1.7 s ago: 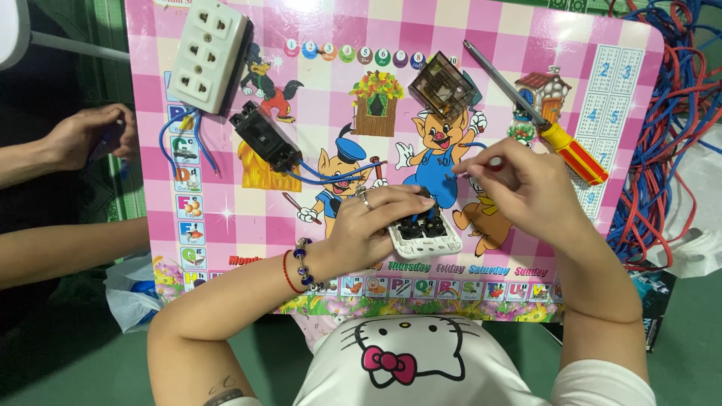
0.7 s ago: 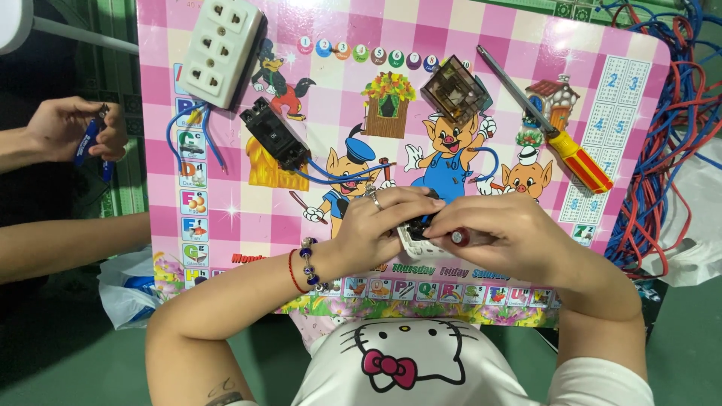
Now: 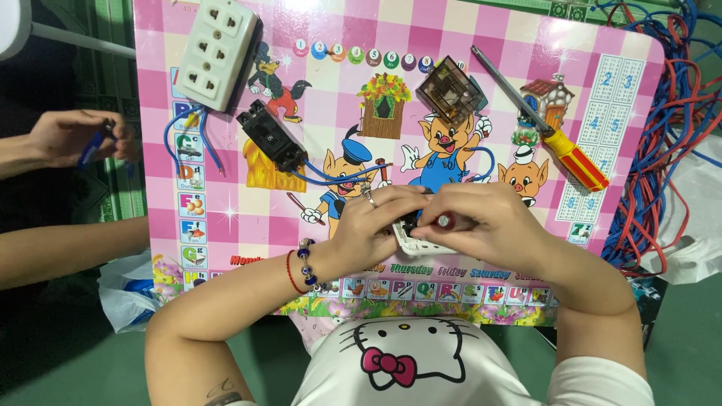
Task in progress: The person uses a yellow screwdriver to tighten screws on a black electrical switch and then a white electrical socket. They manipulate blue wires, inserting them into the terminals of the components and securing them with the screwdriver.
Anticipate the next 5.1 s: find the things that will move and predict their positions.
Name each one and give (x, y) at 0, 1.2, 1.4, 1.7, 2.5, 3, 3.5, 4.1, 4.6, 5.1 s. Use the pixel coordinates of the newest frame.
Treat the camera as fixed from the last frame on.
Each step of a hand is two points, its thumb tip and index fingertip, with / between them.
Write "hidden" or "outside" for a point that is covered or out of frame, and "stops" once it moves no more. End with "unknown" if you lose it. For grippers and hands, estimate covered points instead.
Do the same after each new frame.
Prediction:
clear tester screwdriver with red cap: (446, 221) (443, 244) (451, 240) (454, 243) (456, 240) (447, 235) (451, 238) (448, 234) (444, 233) (576, 231)
right hand: (420, 227)/(420, 227) (420, 229)/(420, 227) (428, 237)/(421, 233) (430, 235)/(423, 232) (429, 231)/(422, 228) (426, 231)/(418, 227) (428, 231)/(422, 229) (430, 231)/(424, 228) (427, 231)/(421, 227) (578, 278)/(582, 212)

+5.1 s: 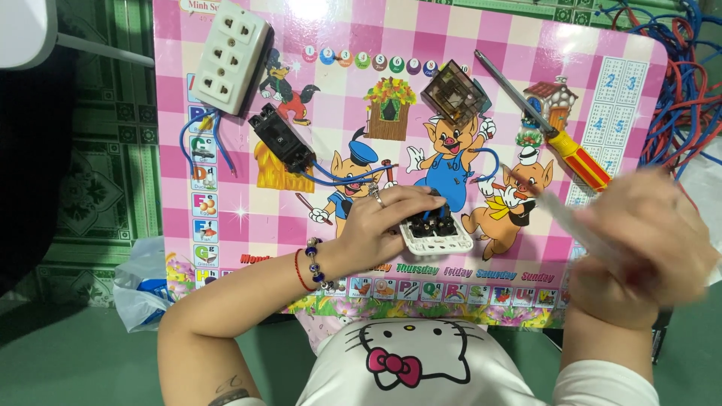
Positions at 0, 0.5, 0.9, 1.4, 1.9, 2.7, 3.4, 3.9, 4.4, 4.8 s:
clear tester screwdriver with red cap: (578, 228) (529, 289) (521, 289) (519, 286) (512, 291) (531, 268) (510, 296) (511, 290) (502, 295) (506, 293)
right hand: (579, 273)/(584, 210) (549, 342)/(556, 289) (524, 334)/(549, 287) (552, 324)/(511, 272) (524, 311)/(559, 329) (555, 279)/(577, 292) (529, 314)/(567, 347) (499, 308)/(570, 323) (561, 343)/(488, 276) (572, 334)/(495, 275)

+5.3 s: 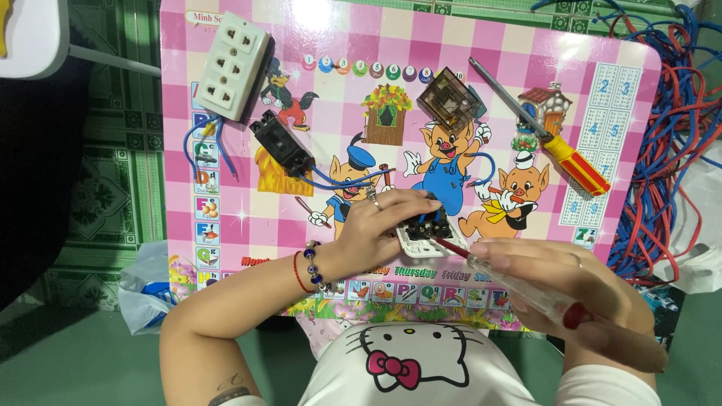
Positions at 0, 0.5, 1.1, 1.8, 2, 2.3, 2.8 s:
clear tester screwdriver with red cap: (513, 283) (508, 287) (497, 295) (500, 290) (499, 286) (504, 285) (494, 290)
right hand: (546, 312)/(496, 261) (565, 341)/(492, 269) (469, 314)/(555, 348) (568, 342)/(490, 274) (509, 328)/(490, 254) (574, 321)/(497, 265) (546, 334)/(480, 262)

